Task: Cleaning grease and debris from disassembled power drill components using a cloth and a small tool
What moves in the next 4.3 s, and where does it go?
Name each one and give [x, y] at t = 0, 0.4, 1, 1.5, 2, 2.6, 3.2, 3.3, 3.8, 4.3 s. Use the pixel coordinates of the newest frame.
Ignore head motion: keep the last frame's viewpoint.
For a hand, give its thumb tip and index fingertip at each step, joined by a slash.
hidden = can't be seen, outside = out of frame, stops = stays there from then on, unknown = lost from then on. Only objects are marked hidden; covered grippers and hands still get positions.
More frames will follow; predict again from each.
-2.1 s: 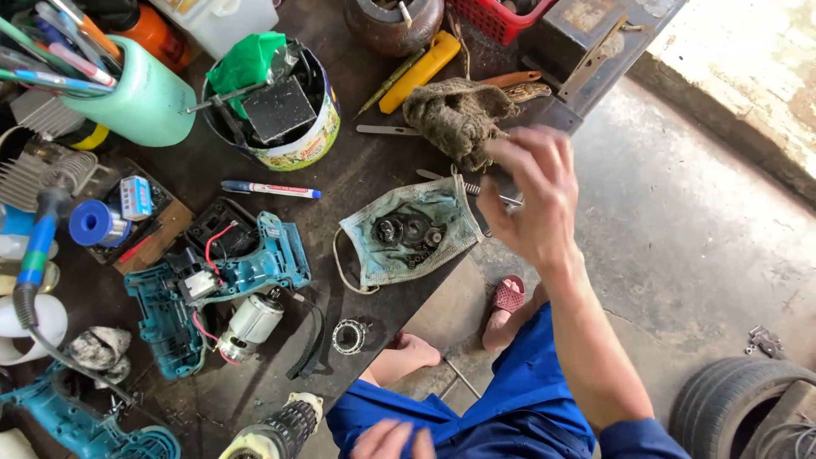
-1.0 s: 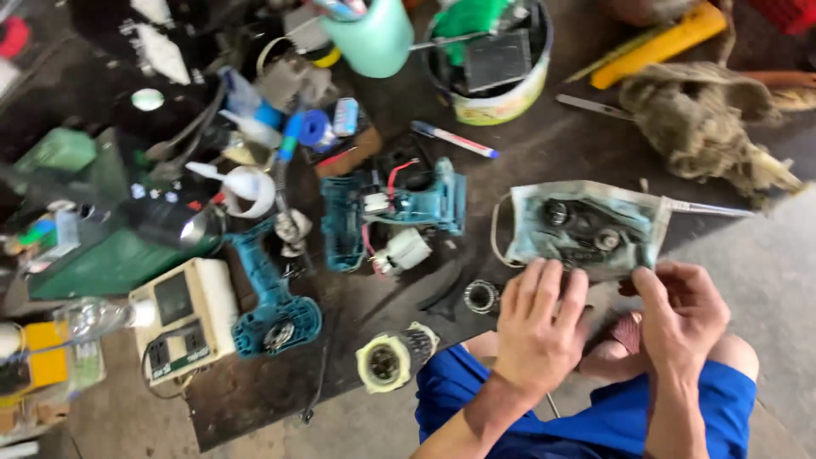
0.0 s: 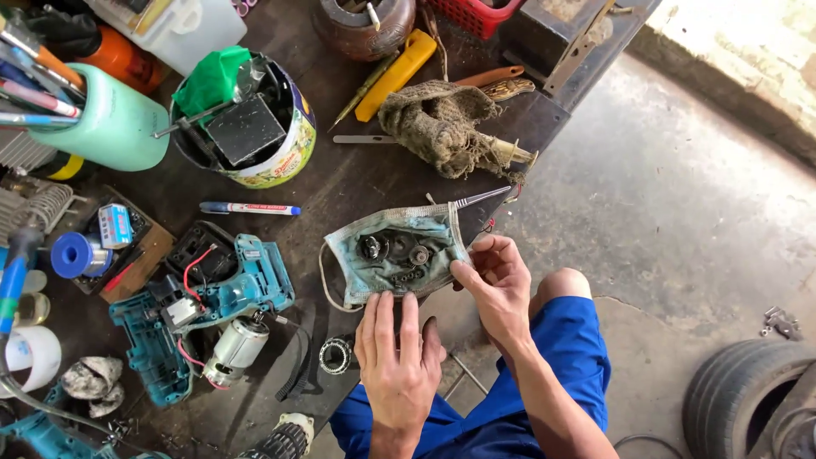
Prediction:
metal tweezers: [467, 201] [467, 201] [467, 201] [467, 201] [481, 202] [499, 203] [548, 304] [552, 339] [462, 451] outside
tiny dark metal gear: hidden hidden hidden hidden [398, 278] [383, 309] [382, 361] [386, 378] [379, 429] [374, 446]
left hand: [432, 320]/[411, 297] [435, 320]/[410, 299] [404, 293]/[394, 289] [401, 286]/[390, 285] [400, 283]/[391, 276] [384, 315]/[379, 302] [384, 371]/[382, 345] [385, 385]/[386, 362] [375, 439]/[373, 418] [369, 458]/[370, 433]
right hand: [457, 265]/[475, 250] [463, 270]/[478, 250] [509, 268]/[510, 264] [525, 233]/[522, 225] [472, 205]/[469, 186] [518, 223]/[520, 214] [528, 320]/[528, 301] [521, 365]/[519, 342] outside outside

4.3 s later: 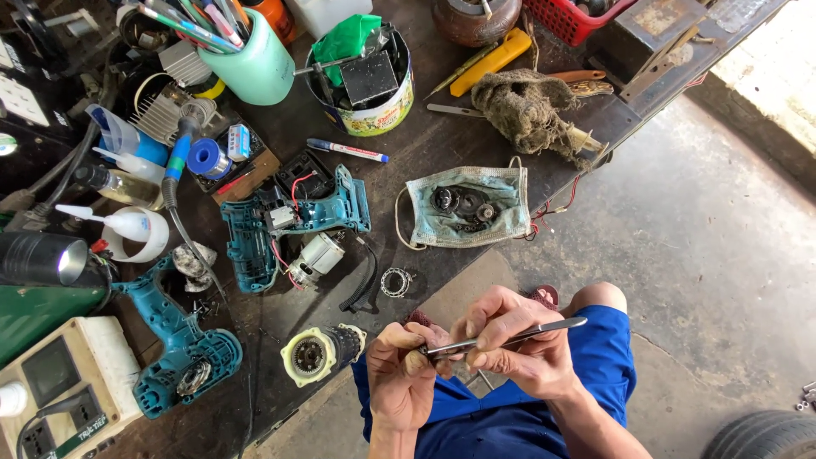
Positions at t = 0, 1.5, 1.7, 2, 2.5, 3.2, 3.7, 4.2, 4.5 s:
metal tweezers: [507, 337] [458, 344] [438, 344] [351, 343] [318, 351] [314, 358] [307, 359] [297, 367] [308, 348]
tiny dark metal gear: [423, 351] [390, 372] [370, 373] [277, 377] hidden hidden hidden hidden hidden
left hand: [419, 358]/[421, 341] [401, 377]/[395, 359] [408, 389]/[391, 359] [367, 439]/[368, 429] [311, 399]/[266, 376] [308, 390]/[294, 368] [307, 394]/[294, 368] [314, 389]/[292, 367] [317, 387]/[291, 366]
right hand: [477, 361]/[484, 350] [419, 374]/[431, 369] [392, 378]/[401, 365] [297, 382]/[309, 367] [279, 377]/[292, 372] [274, 381]/[275, 382] [266, 383]/[276, 386] [268, 382]/[289, 384] [266, 382]/[280, 374]

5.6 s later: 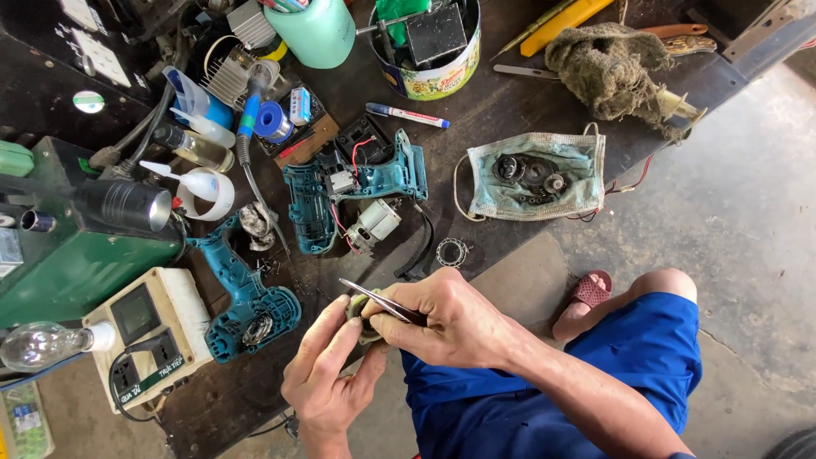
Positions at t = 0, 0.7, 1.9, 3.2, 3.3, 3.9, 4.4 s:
metal tweezers: [385, 302] [363, 296] [358, 318] [367, 296] [368, 298] [368, 299] [376, 300]
black drill gearbox with pale yellow rim: [363, 317] [362, 319] [342, 333] stops
left hand: [387, 344]/[358, 322] [383, 341]/[354, 323] [360, 361]/[332, 335] [360, 368]/[319, 332] [364, 362]/[322, 335] stops
right hand: [376, 318]/[390, 334] [383, 324]/[363, 333] [361, 330]/[367, 346] [353, 332]/[352, 332] stops

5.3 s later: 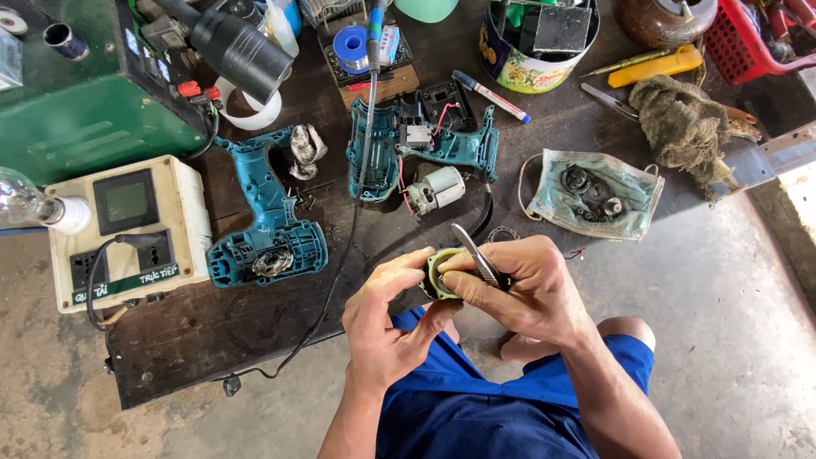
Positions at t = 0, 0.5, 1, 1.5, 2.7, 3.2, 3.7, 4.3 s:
metal tweezers: [478, 258] [478, 259] [473, 270] [482, 249] [474, 279] [478, 292] [484, 291] [495, 255]
left hand: [454, 307]/[422, 275] [456, 304]/[433, 275] [458, 300]/[445, 276] [456, 304]/[437, 275] [455, 306]/[432, 272] [456, 304]/[434, 270] [457, 309]/[441, 275] [464, 291]/[451, 273]
right hand: [449, 280]/[439, 274] [453, 265]/[450, 267] [463, 273]/[447, 269] [449, 275]/[439, 273] [462, 279]/[445, 275] [464, 283]/[447, 275] [470, 290]/[451, 275] [462, 283]/[453, 275]

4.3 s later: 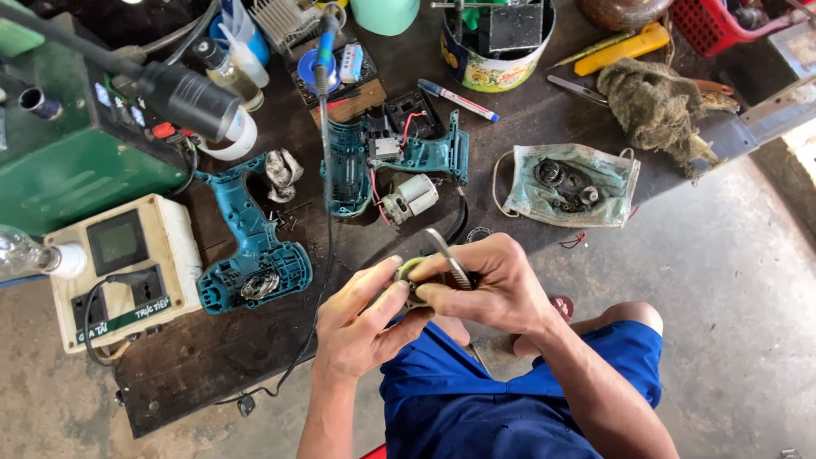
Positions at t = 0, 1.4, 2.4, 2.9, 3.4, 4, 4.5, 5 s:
metal tweezers: [451, 261] [447, 260] [439, 271] [450, 256] [516, 346] [540, 340] [531, 345] [562, 321]
tiny dark metal gear: hidden hidden hidden hidden [473, 358] [491, 359] [470, 369] [453, 363]
left hand: [428, 299]/[410, 284] [420, 314]/[384, 283] [417, 315]/[390, 286] [422, 311]/[392, 277] [472, 374]/[478, 367] [477, 369]/[487, 364] [450, 378]/[458, 372] [417, 363]/[417, 380]
right hand: [422, 292]/[412, 285] [421, 291]/[415, 289] [407, 296]/[403, 289] [415, 283]/[410, 277] [484, 361]/[476, 360] [524, 358]/[500, 353] [523, 363]/[502, 355] [551, 333]/[533, 326]

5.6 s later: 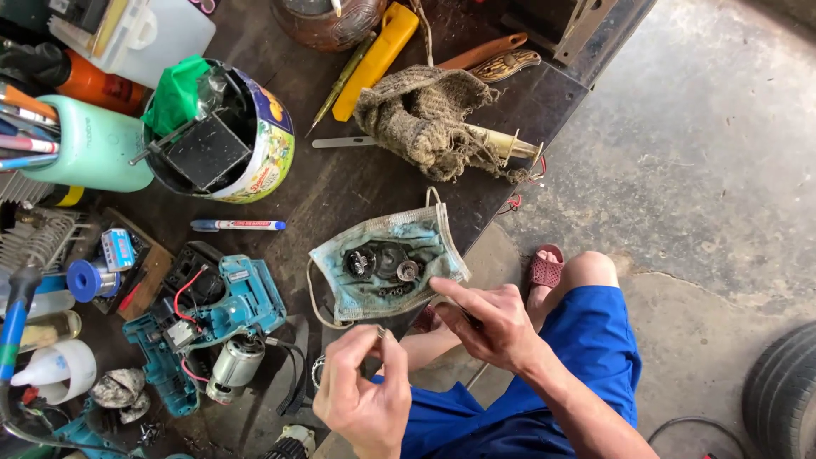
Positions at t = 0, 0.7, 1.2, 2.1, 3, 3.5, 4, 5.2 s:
metal tweezers: [459, 312] [461, 320] [466, 319] [456, 328] [444, 305] [425, 265] [443, 242] [415, 305]
tiny dark metal gear: [380, 331] hidden hidden [383, 311] hidden hidden hidden hidden
round silver metal drill part: [408, 270] [408, 270] [408, 270] [408, 270] [408, 270] [411, 263] [418, 250] [414, 254]
left hand: [383, 329]/[379, 331] [377, 305]/[377, 301] [382, 316]/[371, 309] [421, 336]/[394, 316] [423, 328]/[409, 308] [422, 330]/[412, 311] [422, 330]/[410, 310] [423, 341]/[410, 316]
right hand: [441, 310]/[436, 282] [449, 311]/[442, 294] [451, 310]/[442, 293] [439, 312]/[430, 296] [418, 301]/[415, 274] [411, 268]/[414, 260] [422, 253]/[419, 241] [413, 297]/[397, 291]

